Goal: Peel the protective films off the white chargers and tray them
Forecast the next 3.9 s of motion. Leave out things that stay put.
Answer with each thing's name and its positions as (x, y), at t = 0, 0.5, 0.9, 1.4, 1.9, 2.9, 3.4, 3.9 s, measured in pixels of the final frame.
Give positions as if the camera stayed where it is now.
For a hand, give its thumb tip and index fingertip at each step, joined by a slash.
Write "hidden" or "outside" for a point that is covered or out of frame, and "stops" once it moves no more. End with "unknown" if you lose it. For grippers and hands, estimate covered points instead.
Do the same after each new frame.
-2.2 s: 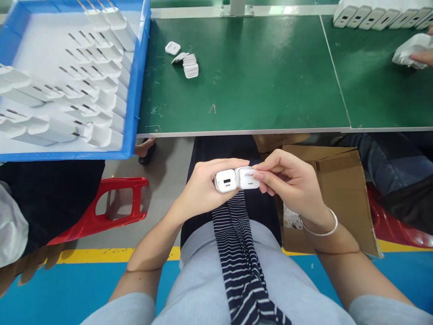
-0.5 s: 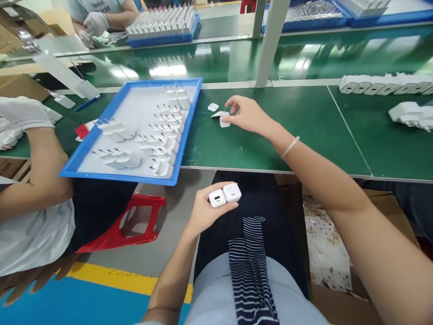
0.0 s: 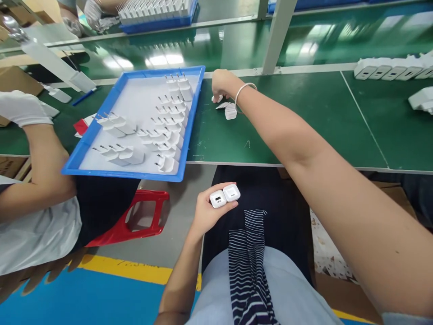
pair of white chargers: (225, 196) (226, 192) (251, 183) (272, 183) (276, 193) (267, 180) (270, 186) (270, 187)
small stack of white faceplates: (221, 101) (213, 96) (265, 155) (289, 161) (285, 167) (259, 166) (261, 170) (262, 172)
white square faceplate: (216, 96) (213, 96) (263, 151) (293, 156) (284, 160) (296, 178) (267, 190) (267, 191)
left hand: (239, 204)/(234, 186) (244, 204)/(236, 179) (273, 199)/(265, 167) (291, 195)/(289, 171) (288, 198)/(288, 177) (274, 183)/(276, 167) (273, 185)/(276, 168) (273, 187)/(278, 171)

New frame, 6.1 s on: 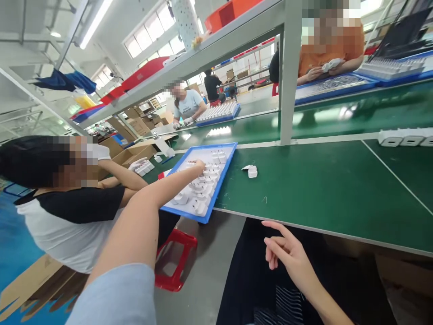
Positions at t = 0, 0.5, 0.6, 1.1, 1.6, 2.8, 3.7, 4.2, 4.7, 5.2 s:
pair of white chargers: outside outside outside (365, 191) (296, 229) (294, 257) (297, 267) (295, 265) (292, 271) (295, 266)
small stack of white faceplates: hidden hidden hidden (291, 201) (283, 211) (280, 227) (282, 231) stops
white square faceplate: hidden hidden hidden hidden hidden (297, 252) (297, 259) (296, 258) (297, 262) (298, 258)
right hand: (265, 235)/(261, 224) (382, 183)/(390, 170) outside (346, 196)/(378, 172) (291, 245)/(313, 223) (301, 248)/(298, 248) (300, 255)/(297, 258) (297, 254)/(299, 260) (298, 242)/(299, 230) (299, 224)/(302, 229)

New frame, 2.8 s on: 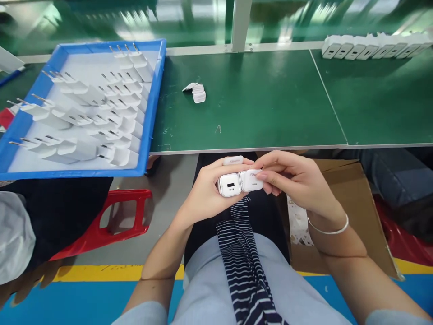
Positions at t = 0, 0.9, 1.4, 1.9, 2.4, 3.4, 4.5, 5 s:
white square faceplate: (252, 180) (251, 186) (250, 185) (250, 188) (249, 184) hidden hidden hidden
white square faceplate: hidden hidden hidden hidden (250, 155) (236, 183) stops
left hand: (250, 192)/(259, 169) (248, 194)/(260, 176) (247, 195)/(258, 175) (251, 199)/(258, 177) (245, 192)/(253, 174) (247, 186)/(255, 177) (245, 186)/(251, 180) (245, 184)/(253, 180)
right hand: (257, 175)/(253, 175) (254, 182)/(252, 185) (251, 182)/(252, 186) (253, 170)/(253, 157) (252, 151)/(254, 156) (235, 180)/(237, 180) (233, 179)/(238, 182) (232, 180)/(239, 173)

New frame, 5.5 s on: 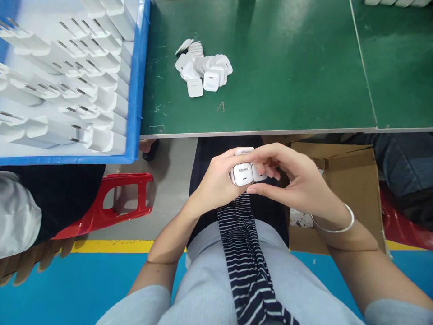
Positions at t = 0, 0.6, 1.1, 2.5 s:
white square faceplate: (243, 173) (242, 177) (245, 178) (238, 181)
left hand: (257, 181)/(263, 171) (259, 185)/(269, 166) (250, 176)/(266, 168) (268, 188)/(270, 163)
right hand: (248, 189)/(248, 164) (263, 188)/(264, 161) (243, 184)/(243, 173) (278, 161)/(286, 159)

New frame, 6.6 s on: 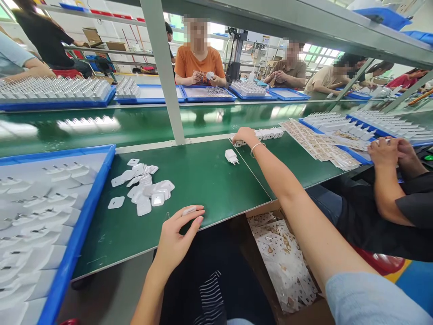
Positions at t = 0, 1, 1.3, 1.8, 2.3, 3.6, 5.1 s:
pair of white chargers: (239, 141) (219, 227) (204, 249) (201, 281) (207, 280) (205, 284) (214, 283)
small stack of white faceplates: (189, 210) (205, 210) (194, 231) (189, 254) (196, 255) (196, 258) (202, 255)
white square faceplate: hidden hidden hidden (210, 233) (214, 288) (214, 283) (227, 285)
left hand: (202, 218)/(206, 215) (213, 227)/(215, 202) (220, 262)/(215, 238) (217, 301)/(214, 268) (221, 299)/(219, 266) (223, 304)/(219, 271) (226, 298)/(221, 280)
right hand: (231, 138)/(234, 134) (215, 247)/(213, 222) (203, 239)/(209, 226) (208, 234)/(212, 236) (211, 285)/(206, 280) (206, 278)/(210, 259) (193, 307)/(193, 309)

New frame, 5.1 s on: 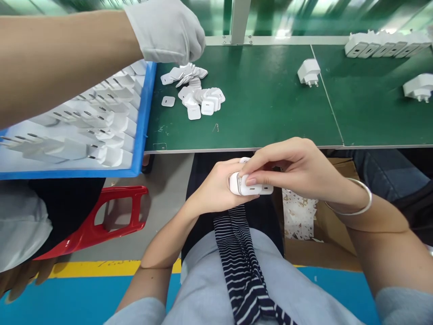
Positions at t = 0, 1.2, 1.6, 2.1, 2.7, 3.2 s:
white square faceplate: (265, 187) (265, 187) (267, 182) (268, 181) (270, 176) (265, 178)
left hand: (261, 195)/(261, 182) (265, 194)/(265, 178) (267, 194)/(261, 184) (274, 195)/(265, 180) (263, 186)/(262, 179) (255, 179)/(258, 180)
right hand: (244, 183)/(243, 185) (240, 182)/(239, 177) (245, 197)/(241, 179) (246, 195)/(241, 182) (249, 180)/(250, 185) (238, 184)/(251, 179)

